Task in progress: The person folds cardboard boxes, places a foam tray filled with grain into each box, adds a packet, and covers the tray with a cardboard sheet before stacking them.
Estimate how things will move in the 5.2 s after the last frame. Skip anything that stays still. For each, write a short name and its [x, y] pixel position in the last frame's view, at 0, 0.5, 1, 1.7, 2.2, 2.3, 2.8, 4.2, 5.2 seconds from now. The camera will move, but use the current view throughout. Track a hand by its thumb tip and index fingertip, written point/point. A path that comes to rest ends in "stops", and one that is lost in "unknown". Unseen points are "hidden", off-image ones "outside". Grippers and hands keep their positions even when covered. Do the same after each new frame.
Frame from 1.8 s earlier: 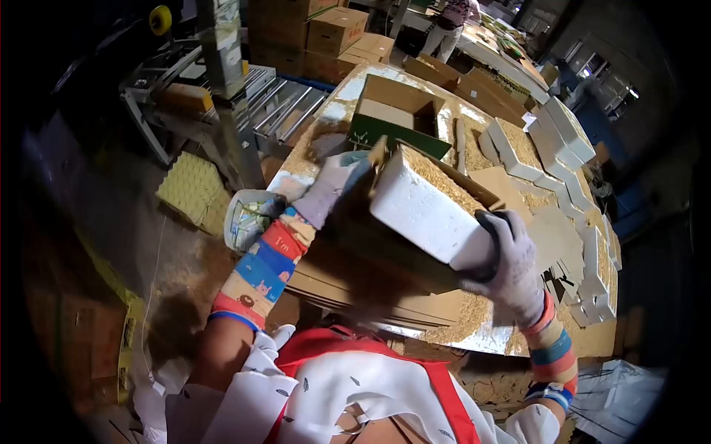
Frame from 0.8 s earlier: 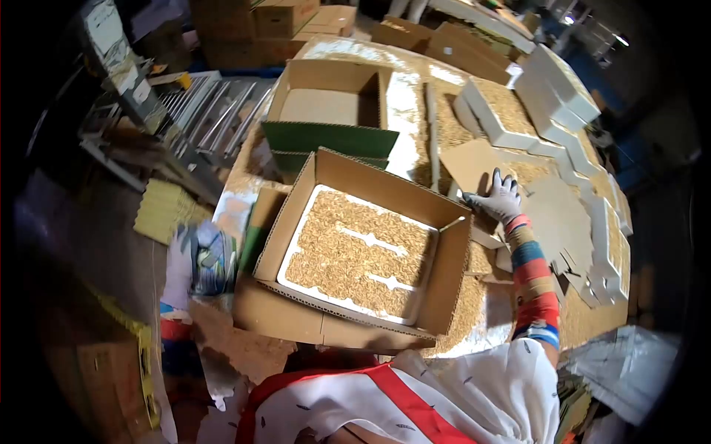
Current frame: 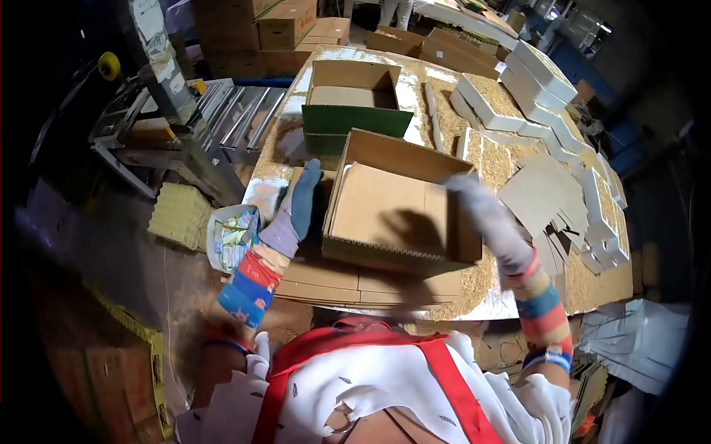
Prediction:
green and brown cardboard box: [402, 205] [428, 167] [356, 89] [357, 74] stops
green and brown cardboard box: hidden hidden [367, 222] [357, 251] [377, 182] [363, 179] [356, 217] [353, 205] [366, 197]
white foam tray of grain: [487, 161] [487, 161] [487, 161] [487, 161] [487, 161] [487, 161] [487, 161] [477, 169] [504, 124]
cardboard sheet: [394, 209] [444, 176] hidden hidden hidden hidden hidden hidden hidden
left hand: [326, 179]/[340, 170] [388, 153]/[375, 132] [292, 109]/[305, 105] [311, 311]/[332, 277] [301, 145]/[311, 92] [276, 126]/[282, 76] [318, 214]/[282, 137] [322, 170]/[314, 144] [327, 174]/[325, 143]
right hand: [462, 217]/[445, 199] [492, 201]/[479, 196] [413, 91]/[406, 87] [397, 317]/[383, 288] [404, 282]/[407, 255] [441, 312]/[441, 284] [417, 211]/[426, 161] [491, 148]/[507, 150] [536, 119]/[523, 119]

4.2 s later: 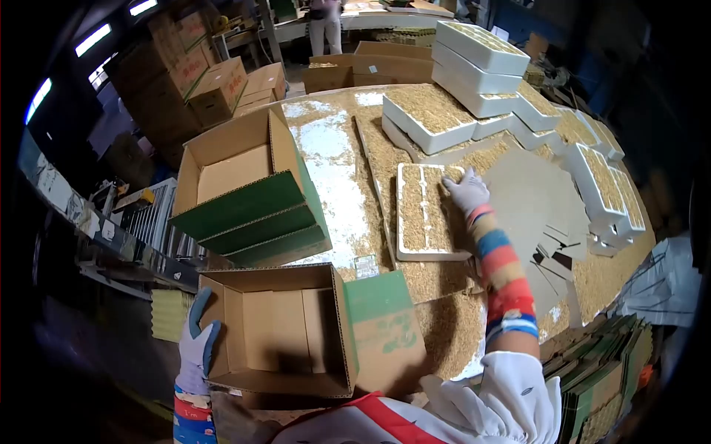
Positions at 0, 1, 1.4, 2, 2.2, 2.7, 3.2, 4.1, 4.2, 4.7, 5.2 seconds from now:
green and brown cardboard box: [278, 330] [282, 324] [286, 341] [312, 319] [310, 318] [310, 318] [310, 318] [313, 321] [309, 321] [345, 83] [212, 150]
white foam tray of grain: [431, 211] [424, 175] [268, 351] [275, 346] [279, 336] [305, 363] [305, 363] hidden hidden hidden hidden
cardboard sheet: [520, 200] [520, 200] [520, 200] [520, 200] [520, 200] [502, 236] [448, 209] [349, 305] hidden hidden hidden
small printed packet: hidden hidden hidden hidden hidden [249, 301] [298, 333] hidden hidden hidden hidden
left hand: [218, 325]/[208, 292] [219, 334]/[213, 294] [208, 312]/[209, 289] [207, 347]/[200, 339] [205, 345]/[192, 337] [223, 317]/[220, 296] [287, 327]/[288, 291] [266, 325]/[267, 307] [281, 332]/[267, 301] [196, 216]/[197, 203] [227, 295]/[188, 258]
right hand: [438, 184]/[462, 173] [470, 152]/[456, 150] [262, 306]/[274, 270] [293, 311]/[275, 288] [288, 365]/[290, 310] [505, 263]/[538, 219] [470, 273]/[457, 249] [389, 323]/[384, 313] [367, 339]/[371, 322] [405, 143]/[404, 125] [306, 153]/[316, 125]

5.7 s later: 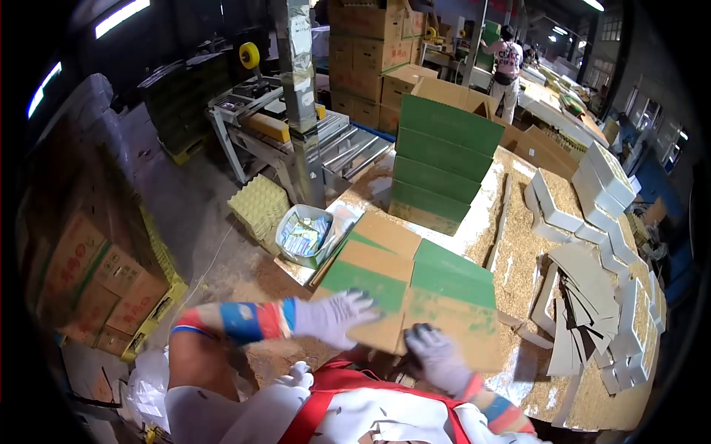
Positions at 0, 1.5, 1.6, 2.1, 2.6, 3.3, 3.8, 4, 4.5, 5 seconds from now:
green and brown cardboard box: [409, 291] [399, 257] [394, 258] [374, 250] [373, 278] [430, 279] [453, 278] [444, 273] [450, 276] [450, 276]
white foam tray of grain: hidden [528, 272] [528, 272] [512, 272] [502, 276] [508, 222] [435, 269] [432, 259] [454, 271] [483, 271]
cardboard sheet: [583, 277] [583, 277] [583, 277] [583, 277] [583, 277] [583, 277] [583, 277] [583, 277] [583, 277] [569, 268]
left hand: [352, 343]/[377, 308] [359, 252]/[367, 230] [342, 251]/[348, 229] [358, 200]/[361, 182] [365, 209]/[373, 191] [419, 225]/[420, 203] [412, 216]/[414, 205] [415, 212]/[416, 202] [477, 192]/[485, 177] [465, 263]/[478, 257]
right hand: [414, 358]/[413, 329] [480, 299]/[486, 268] [453, 314]/[477, 279] [505, 270]/[526, 265] [516, 265]/[523, 262] [540, 186]/[535, 182] [444, 235]/[440, 227] [449, 237]/[446, 219] [441, 279]/[439, 249] [561, 275]/[576, 270]

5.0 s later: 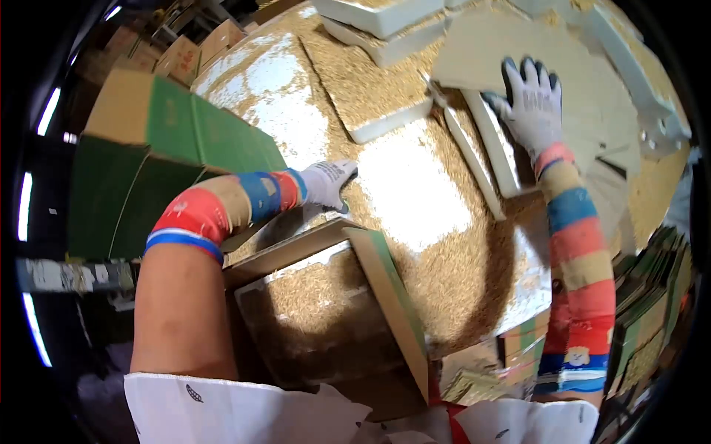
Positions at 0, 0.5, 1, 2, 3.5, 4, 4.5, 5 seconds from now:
green and brown cardboard box: [356, 313] [356, 313] [356, 313] [356, 313] [356, 313] [326, 343] [380, 383] [328, 319]
cardboard sheet: [489, 55] [523, 30] [634, 61] [314, 305] hidden hidden hidden hidden
left hand: [343, 211]/[352, 177] [334, 150]/[350, 130] [408, 173]/[432, 149] [203, 417]/[172, 391] [177, 351]/[153, 336] [283, 377]/[274, 376] outside/[359, 428] [225, 427]/[184, 350]
right hand: [492, 92]/[508, 62] [546, 55]/[548, 53] [634, 125]/[643, 119] [384, 344]/[322, 317] [131, 80]/[140, 56] [389, 399]/[343, 364] [461, 439]/[434, 438] [453, 434]/outside

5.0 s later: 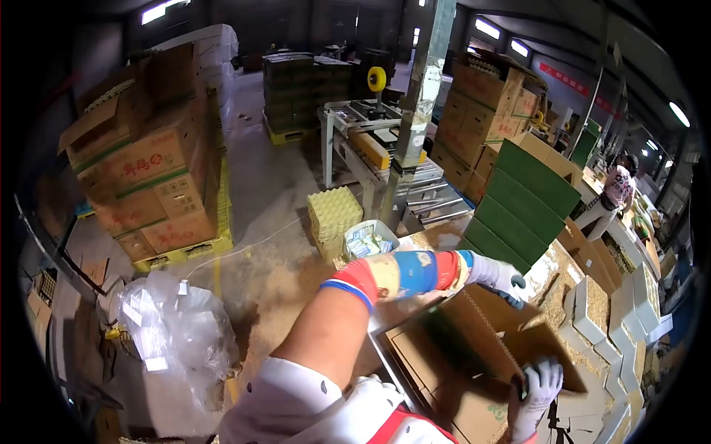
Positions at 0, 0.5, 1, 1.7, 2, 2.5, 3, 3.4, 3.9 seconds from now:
green and brown cardboard box: [500, 339] [503, 336] [502, 332] [503, 330] [512, 339] [507, 333] [502, 337] [503, 336] [485, 352]
white foam tray of grain: [648, 297] [648, 297] [648, 297] [648, 297] [648, 297] [645, 291] [642, 293] [636, 269] [516, 312]
left hand: [517, 305]/[522, 284] [484, 338]/[496, 328] [482, 323]/[476, 274] [442, 320]/[458, 302] [484, 301]/[493, 276] [482, 299]/[497, 276] [481, 300]/[492, 278] [484, 300]/[497, 277] [489, 289]/[490, 287]
right hand: [516, 393]/[533, 364] [547, 376]/[523, 358] [552, 331]/[570, 306] [515, 385]/[537, 365] [574, 352]/[581, 335] [642, 290]/[649, 277] [635, 315]/[650, 296] [630, 314]/[652, 289] [522, 365]/[538, 334]

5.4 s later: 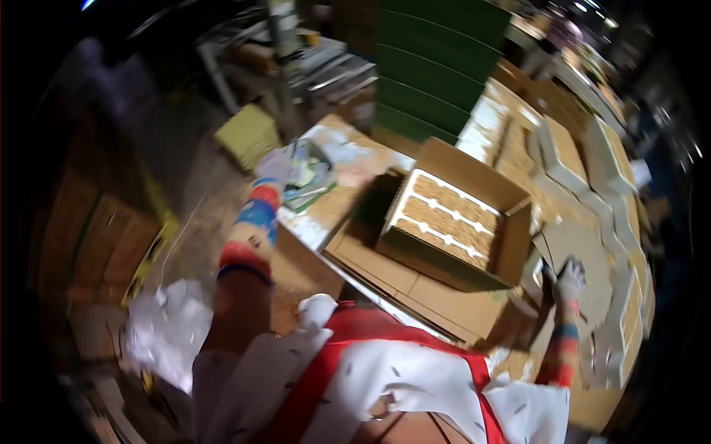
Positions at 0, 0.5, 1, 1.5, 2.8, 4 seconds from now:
green and brown cardboard box: [455, 220] [455, 220] [456, 219] [454, 218] [482, 204] outside
green and brown cardboard box: [411, 283] [411, 283] [411, 283] [411, 283] [411, 283] [434, 258]
cardboard sheet: [572, 255] [591, 230] [581, 134] [485, 219] [513, 213] hidden
small printed packet: [302, 169] [340, 135] [487, 253] hidden hidden hidden
left hand: [296, 149]/[284, 158] [324, 114]/[325, 105] [426, 177]/[423, 154] [414, 179]/[414, 160] [459, 189]/[453, 172] [392, 228]/[395, 186]
right hand: [550, 273]/[574, 258] [589, 249]/[592, 246] [572, 222]/[570, 212] [509, 257]/[488, 210] [522, 243]/[513, 234] [429, 302]/[435, 273]

